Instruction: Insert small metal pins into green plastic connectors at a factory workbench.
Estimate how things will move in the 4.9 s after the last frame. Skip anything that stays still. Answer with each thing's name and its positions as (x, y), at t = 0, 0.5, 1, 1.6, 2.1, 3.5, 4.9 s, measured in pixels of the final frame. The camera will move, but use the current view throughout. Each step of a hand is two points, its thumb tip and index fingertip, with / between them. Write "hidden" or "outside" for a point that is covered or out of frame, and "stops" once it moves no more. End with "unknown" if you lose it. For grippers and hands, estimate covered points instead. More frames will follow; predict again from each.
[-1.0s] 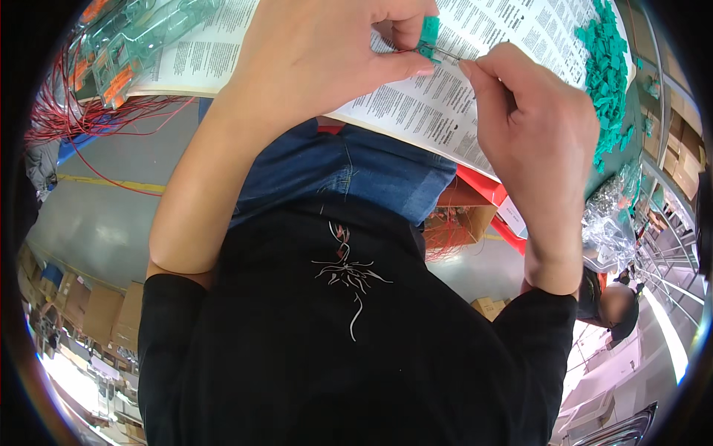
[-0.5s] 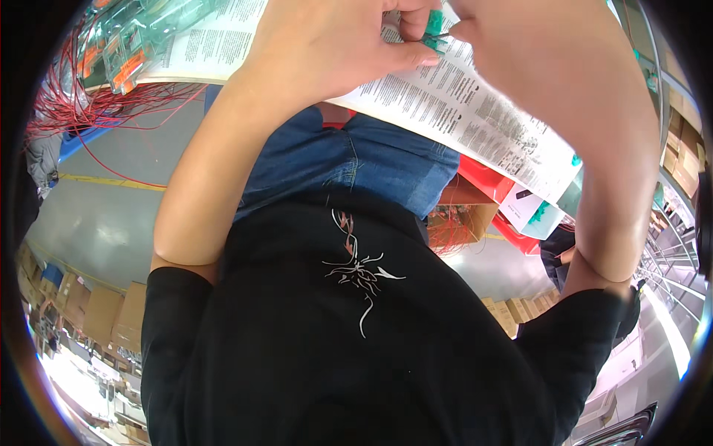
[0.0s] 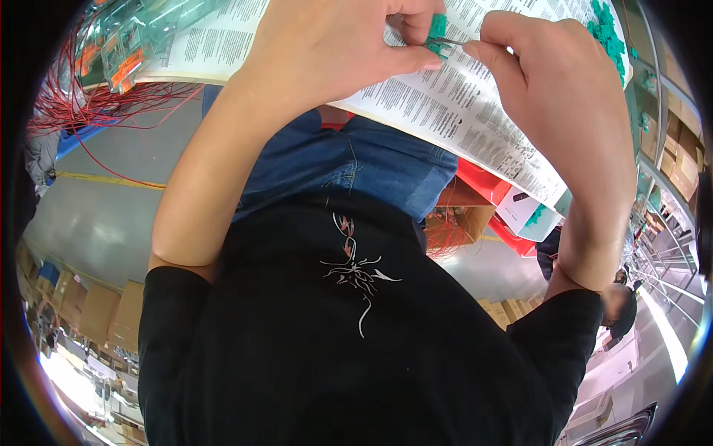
green plastic connector with red wire: (437, 35) (436, 38) (436, 36) (437, 39) (450, 48) (428, 51) (548, 177)
thin metal hand tool: (452, 42) (447, 45) (459, 37) (504, 89) (515, 98) (493, 98) (607, 211)
left hand: (426, 57)/(406, 41) (423, 59)/(406, 42) (428, 51)/(406, 40) (446, 70)/(423, 49) (422, 69)/(414, 58) (391, 46)/(366, 38) (489, 177)/(540, 158)
right hand: (478, 47)/(500, 52) (475, 44)/(492, 45) (534, 21)/(535, 15) (441, 74)/(463, 43) (455, 88)/(472, 58) (442, 75)/(451, 35) (535, 184)/(548, 151)

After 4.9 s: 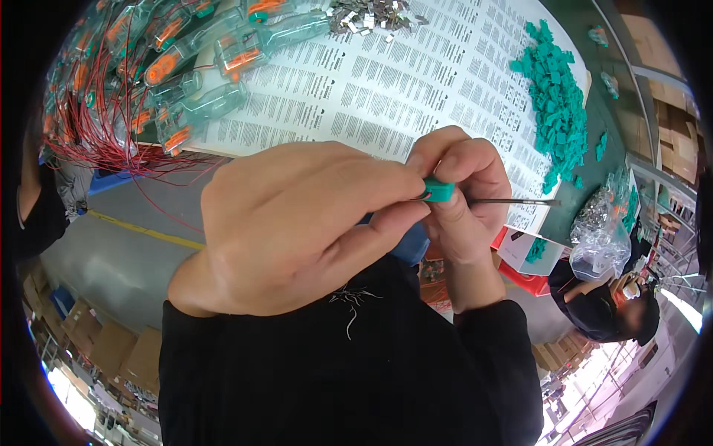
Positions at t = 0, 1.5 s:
green plastic connector with red wire: (438, 191) (589, 15)
right hand: (436, 199)/(436, 173) outside

